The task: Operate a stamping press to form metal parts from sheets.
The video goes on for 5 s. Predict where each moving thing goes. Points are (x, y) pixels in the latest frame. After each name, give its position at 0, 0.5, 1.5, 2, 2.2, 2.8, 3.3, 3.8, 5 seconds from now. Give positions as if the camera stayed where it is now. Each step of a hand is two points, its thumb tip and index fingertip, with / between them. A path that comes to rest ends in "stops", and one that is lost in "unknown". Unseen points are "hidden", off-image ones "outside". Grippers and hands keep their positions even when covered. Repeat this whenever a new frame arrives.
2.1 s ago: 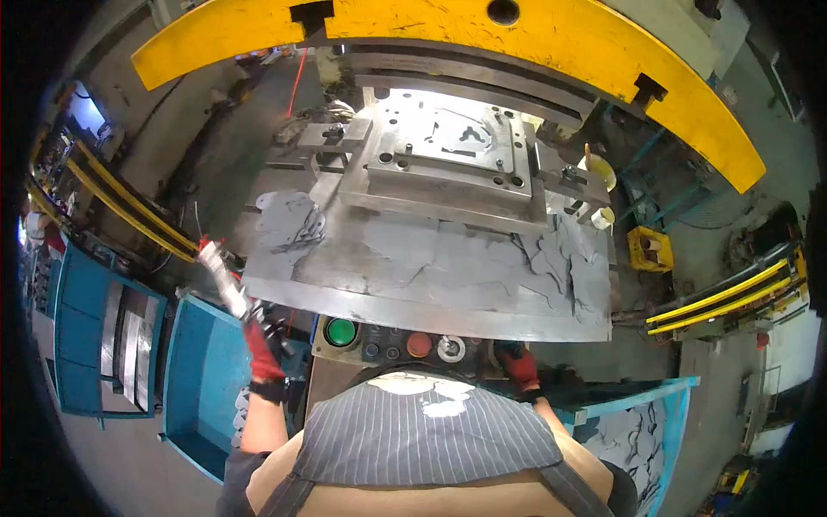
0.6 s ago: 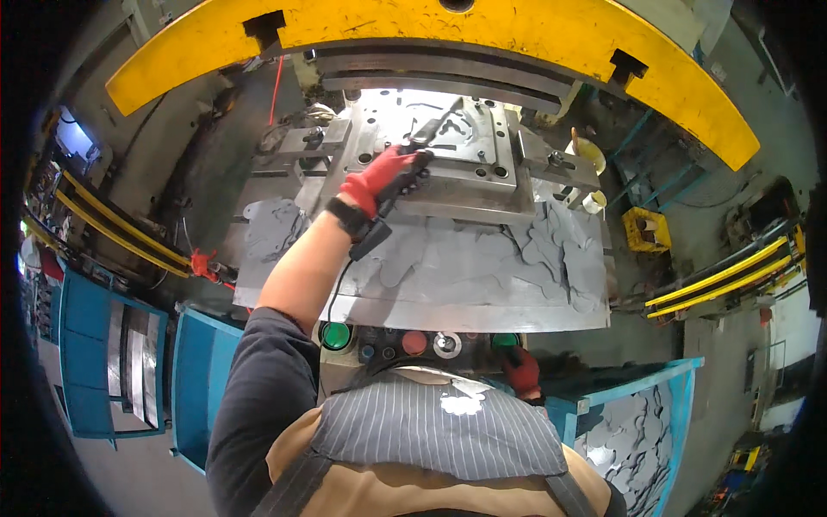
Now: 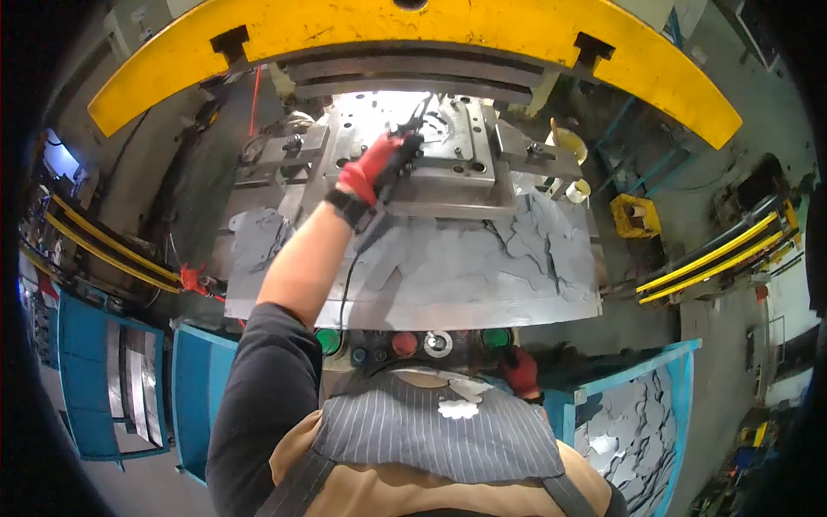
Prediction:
metal locking pliers: (415, 121) (334, 190) (289, 255) (274, 305) (265, 338) (286, 295) (282, 297) stops
small oil brush: hidden hidden hidden (584, 195) (578, 191) (589, 198) (560, 152) (430, 116) (444, 115)
gray shaped metal sheet: (421, 121) (327, 157) (258, 238) stops
left hand: (414, 136)/(421, 143) (333, 223)/(336, 222) (305, 296)/(308, 285) (298, 336)/(298, 328) (285, 369)/(288, 368) (313, 328)/(312, 317) (306, 328)/(306, 327) stops
right hand: (498, 361)/(504, 349) (490, 347)/(498, 338) (551, 286)/(561, 278) (585, 195)/(594, 196) (585, 195)/(588, 195) (602, 206)/(605, 207) (585, 178)/(583, 174) (444, 121)/(456, 114) (454, 117)/(469, 112)

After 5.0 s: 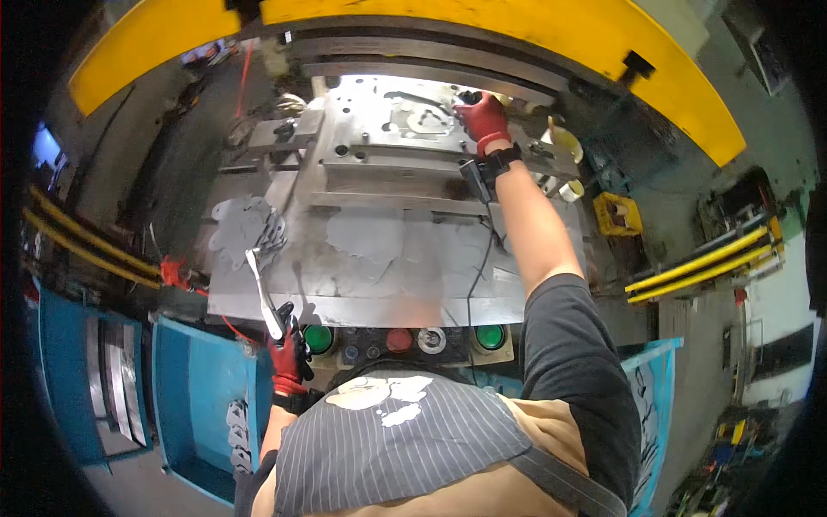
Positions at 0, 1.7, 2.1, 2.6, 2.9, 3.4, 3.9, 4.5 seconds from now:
metal locking pliers: (264, 295) (316, 273) (289, 278) (303, 296) (295, 316) (248, 304) (271, 335) (246, 336)
small oil brush: (446, 105) (574, 191) stops
gray shaped metal sheet: hidden (555, 253) (573, 263) (466, 140) (416, 113) (397, 119) (411, 116) (411, 116)
left hand: (289, 326)/(291, 323) (341, 310)/(338, 293) (322, 310)/(319, 294) (325, 352)/(328, 333) (305, 361)/(309, 357) (276, 340)/(282, 346) (292, 348)/(295, 343) (313, 336)/(306, 323)
right hand: (456, 108)/(471, 103) (555, 269)/(588, 263) (583, 276)/(589, 275) (503, 158)/(499, 148) (440, 103)/(450, 103) (399, 135)/(403, 110) (515, 343)/(518, 332) (490, 337)/(495, 326)

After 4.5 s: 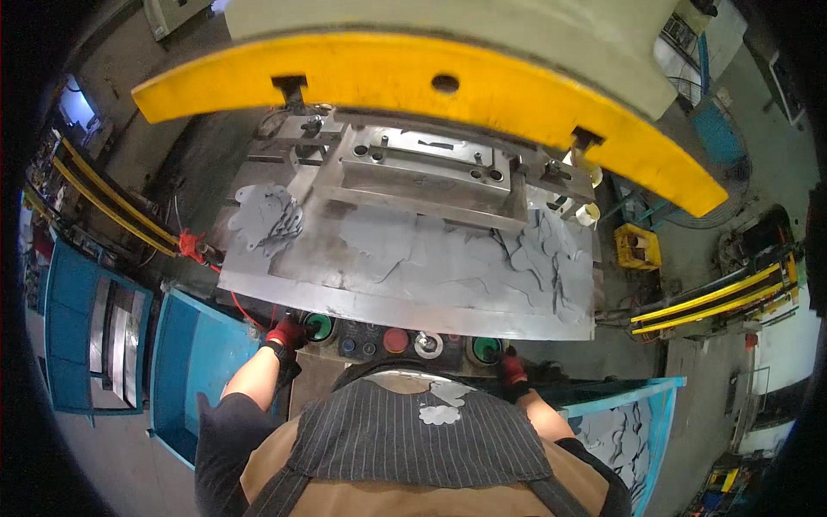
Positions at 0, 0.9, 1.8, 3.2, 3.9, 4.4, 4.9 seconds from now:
metal locking pliers: (252, 313) (211, 303) (428, 119) (284, 248) (271, 303) (297, 275) (304, 281)
small oil brush: (592, 217) (592, 217) (592, 217) (592, 217) (595, 219) (621, 214) (494, 134)
gray shaped metal sheet: (439, 126) (439, 126) (452, 104) (262, 213) stops
left hand: (317, 325)/(313, 312) (242, 327)/(247, 321) (421, 142)/(417, 147) (297, 297)/(299, 289) (269, 347)/(290, 335) (306, 327)/(306, 323) (311, 326)/(306, 318)
right hand: (490, 352)/(497, 343) (509, 344)/(517, 334) (497, 328)/(508, 320) (605, 254)/(613, 254) (606, 230)/(609, 230) (623, 226)/(620, 230) (518, 158)/(519, 137)

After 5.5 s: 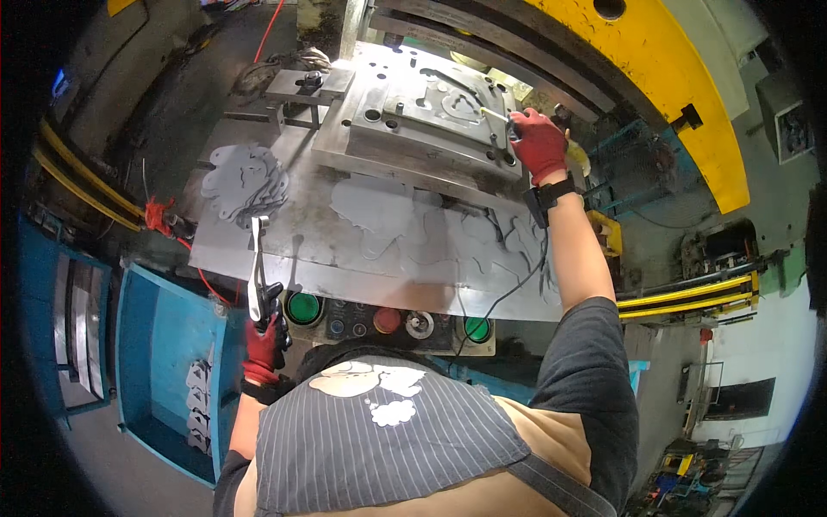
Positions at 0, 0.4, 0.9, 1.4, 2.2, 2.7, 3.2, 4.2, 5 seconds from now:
metal locking pliers: (257, 268) (265, 265) (264, 262) (260, 258) (265, 274) (320, 239) (268, 251) (238, 273) (268, 295)
small oil brush: (495, 115) (492, 115) (492, 118) (592, 189) (581, 206) (581, 206) hidden hidden hidden
gray shaped metal sheet: hidden hidden hidden hidden hidden (557, 263) (542, 252) (440, 101) (448, 101)
left hand: (273, 314)/(269, 316) (279, 313)/(275, 315) (278, 312)/(274, 315) (277, 305)/(269, 301) (294, 329)/(288, 313) (325, 293)/(319, 287) (289, 300)/(282, 294) (263, 314)/(262, 316) (283, 319)/(277, 302)
right hand: (515, 141)/(515, 120) (508, 142)/(507, 125) (507, 143)/(505, 128) (601, 211)/(604, 209) (589, 238)/(597, 238) (554, 273)/(577, 276) (575, 262)/(578, 252) (457, 98)/(468, 90) (499, 338)/(497, 329)

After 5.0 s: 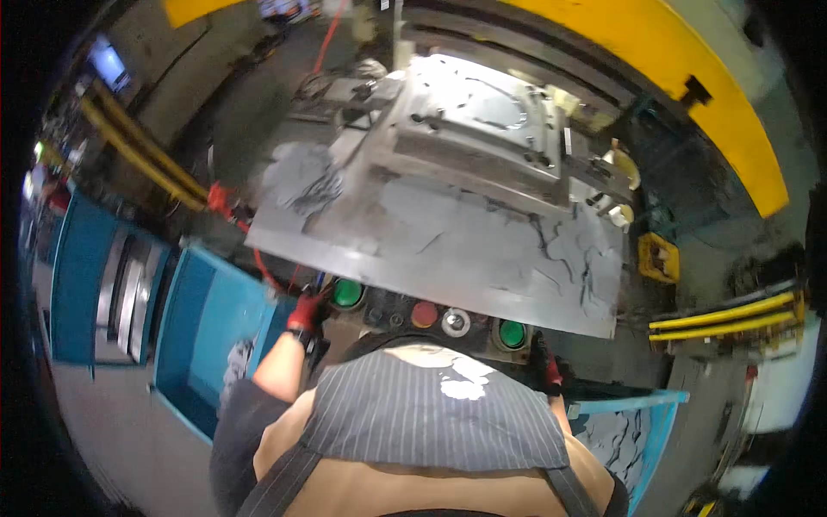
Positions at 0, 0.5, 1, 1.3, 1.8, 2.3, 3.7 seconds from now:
metal locking pliers: (317, 282) (300, 280) (282, 277) (272, 276) (466, 117) (473, 121) (364, 119)
gray shaped metal sheet: (491, 107) (491, 107) (491, 107) (491, 107) (491, 107) (491, 107) (402, 100)
left hand: (328, 305)/(324, 289) (339, 295)/(334, 286) (332, 296)/(327, 282) (290, 298)/(289, 296) (453, 145)/(452, 139) (469, 141)/(466, 139) (363, 156)/(363, 159)
right hand: (535, 348)/(536, 339) (516, 336)/(515, 331) (516, 334)/(517, 327) (535, 345)/(541, 339) (514, 333)/(521, 322) (521, 353)/(530, 344) (526, 350)/(533, 341)

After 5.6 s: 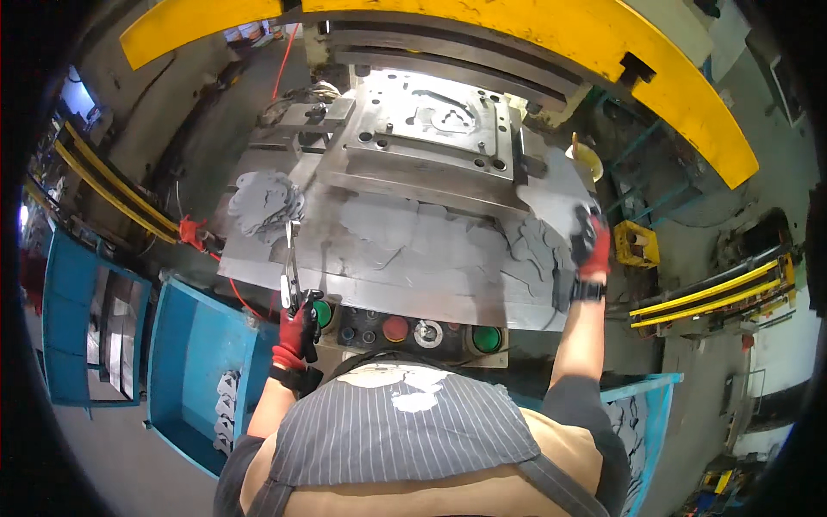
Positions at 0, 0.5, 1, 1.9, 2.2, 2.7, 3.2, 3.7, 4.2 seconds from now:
metal locking pliers: (289, 265) (259, 289) (263, 276) (283, 306) (271, 308) (253, 312) (234, 315) (391, 139) (433, 121)
gray shaped metal sheet: (558, 191) (464, 114) (448, 115) stops
gray shaped metal sheet: hidden hidden hidden hidden hidden hidden hidden (578, 263) (599, 266)
left hand: (304, 301)/(306, 302) (276, 324)/(279, 327) (281, 314)/(281, 318) (296, 318)/(296, 315) (308, 311)/(305, 309) (314, 306)/(309, 309) (253, 322)/(262, 319) (373, 179)/(374, 177) (415, 146)/(409, 148)
right hand: (582, 220)/(583, 209) (474, 105)/(479, 107) (470, 111)/(484, 107) (535, 350)/(535, 342) (490, 343)/(492, 337) (492, 339)/(496, 337) (568, 309)/(577, 305) (575, 279)/(597, 279) (589, 276)/(601, 272)

